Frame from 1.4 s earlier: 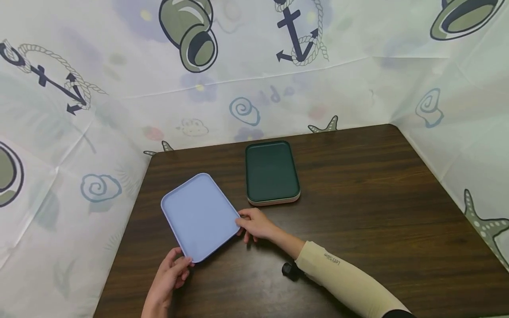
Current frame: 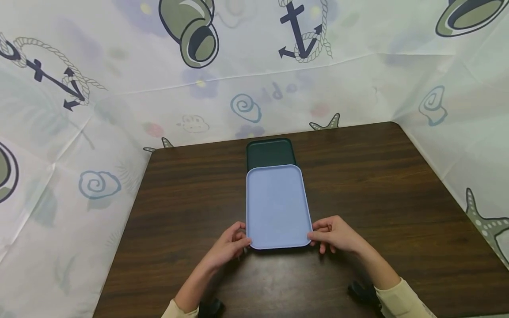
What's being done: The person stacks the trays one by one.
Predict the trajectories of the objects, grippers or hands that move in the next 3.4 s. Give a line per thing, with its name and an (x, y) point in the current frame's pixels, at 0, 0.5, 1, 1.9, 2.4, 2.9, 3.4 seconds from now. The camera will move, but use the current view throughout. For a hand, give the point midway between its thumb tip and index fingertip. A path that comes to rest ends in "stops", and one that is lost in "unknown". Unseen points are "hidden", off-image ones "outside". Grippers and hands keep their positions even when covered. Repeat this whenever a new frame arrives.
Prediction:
light blue tray: (278, 206) (276, 201) (275, 192) (274, 178) (273, 172) (273, 168) (273, 166)
left hand: (245, 235) (243, 226) (242, 214) (240, 196) (240, 189) (241, 184) (241, 182)
right hand: (302, 236) (299, 227) (298, 215) (295, 197) (293, 189) (293, 184) (294, 181)

